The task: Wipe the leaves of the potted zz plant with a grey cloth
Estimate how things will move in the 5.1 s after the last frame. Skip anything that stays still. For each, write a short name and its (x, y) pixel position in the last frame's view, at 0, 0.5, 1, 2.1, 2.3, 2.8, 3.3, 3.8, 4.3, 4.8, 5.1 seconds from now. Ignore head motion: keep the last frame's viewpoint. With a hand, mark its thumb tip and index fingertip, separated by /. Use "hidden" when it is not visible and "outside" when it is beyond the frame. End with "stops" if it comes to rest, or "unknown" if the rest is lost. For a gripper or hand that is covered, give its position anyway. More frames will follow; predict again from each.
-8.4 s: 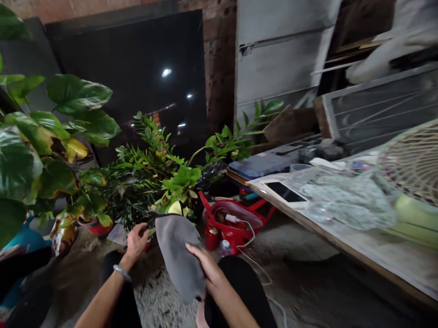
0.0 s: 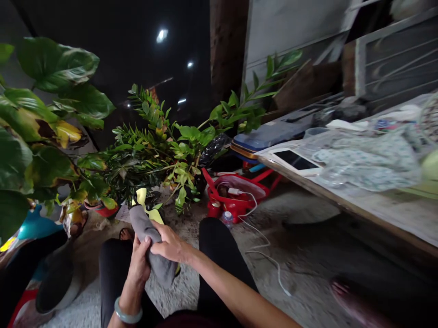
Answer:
grey cloth with yellow underside: (153, 244) (157, 245) (134, 234) (133, 219) (117, 189) (121, 177) (125, 180) (111, 185) (103, 196) (108, 194) (142, 229)
left hand: (149, 236)/(148, 230) (150, 238)/(149, 232) (130, 222)/(121, 213) (133, 204)/(130, 194) (119, 184)/(115, 178) (123, 173)/(119, 168) (128, 175)/(125, 170) (113, 182)/(109, 177) (104, 191)/(101, 189) (108, 189)/(109, 189) (143, 213)/(141, 210)
right hand: (153, 250)/(141, 236) (159, 241)/(152, 235) (170, 199)/(173, 202) (161, 194)/(158, 192) (160, 194)/(158, 193) (161, 196)/(159, 194) (162, 197)/(159, 195) stops

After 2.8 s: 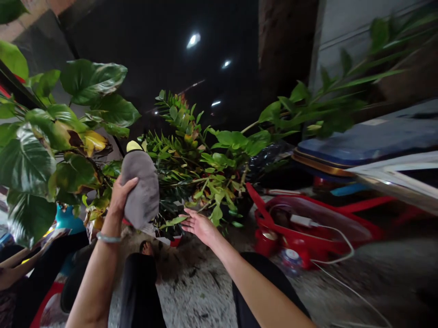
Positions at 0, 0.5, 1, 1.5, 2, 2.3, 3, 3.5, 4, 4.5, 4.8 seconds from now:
grey cloth with yellow underside: (140, 188) (145, 191) (130, 196) (121, 207) (125, 206) (162, 254) (152, 199) (162, 207) (153, 235) (150, 245) (139, 210)
left hand: (143, 184)/(140, 177) (148, 187)/(146, 179) (131, 194)/(128, 187) (121, 202)/(120, 198) (126, 200)/(127, 200) (164, 235)/(162, 229) (150, 191)/(148, 186) (159, 196)/(158, 189) (151, 222)/(151, 211) (145, 229)/(145, 223) (136, 206)/(134, 201)
right hand: (188, 213)/(185, 210) (189, 215)/(185, 212) (188, 215)/(185, 213) (188, 216)/(185, 214) (190, 216)/(186, 214) (191, 218)/(187, 216) stops

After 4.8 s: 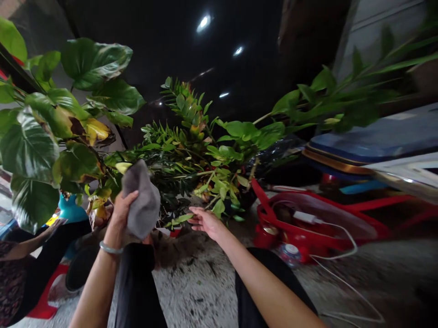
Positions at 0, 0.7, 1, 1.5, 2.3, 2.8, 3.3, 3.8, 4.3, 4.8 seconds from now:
grey cloth with yellow underside: (141, 200) (152, 232) (164, 276) (192, 288) (130, 190) (135, 194) (153, 208) (171, 223) (164, 249) (151, 245)
left hand: (138, 196)/(137, 192) (137, 212)/(144, 213) unknown
right hand: (191, 210)/(190, 210) (191, 212)/(192, 220) (177, 224)/(175, 225) (179, 235)/(186, 245) (202, 213)/(202, 215) (196, 211)/(196, 212) (198, 215)/(198, 217) (197, 217)/(199, 219) (196, 217)/(197, 218) (183, 230)/(182, 229)

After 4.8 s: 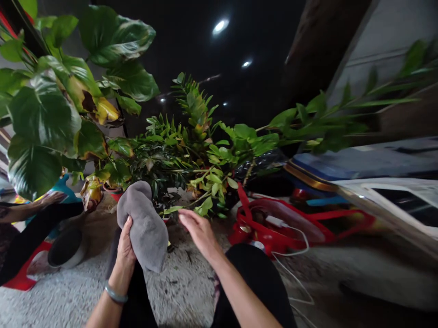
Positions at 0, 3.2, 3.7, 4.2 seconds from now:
grey cloth with yellow underside: (144, 226) (167, 195) (165, 189) (165, 174)
left hand: (134, 217)/(137, 214) (165, 183)/(166, 182) (163, 180)/(163, 180) (164, 170)/(164, 171)
right hand: (178, 214)/(176, 213) (185, 205)/(184, 203) stops

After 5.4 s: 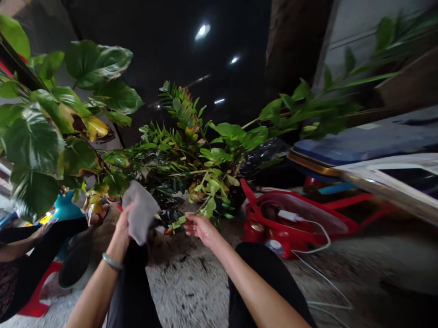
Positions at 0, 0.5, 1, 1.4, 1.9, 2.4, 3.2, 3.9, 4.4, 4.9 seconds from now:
grey cloth with yellow underside: hidden hidden (148, 189) (150, 178) (157, 193) (155, 180) (150, 230) (152, 253) (170, 236) (195, 258)
right hand: (185, 217)/(185, 214) (184, 216)/(184, 213) (185, 214)/(184, 211) (184, 216)/(184, 213) (184, 217)/(185, 214) (184, 217)/(184, 214) (187, 218)/(188, 215) (189, 214)/(189, 216) (191, 216)/(192, 218) (216, 234)/(205, 234)

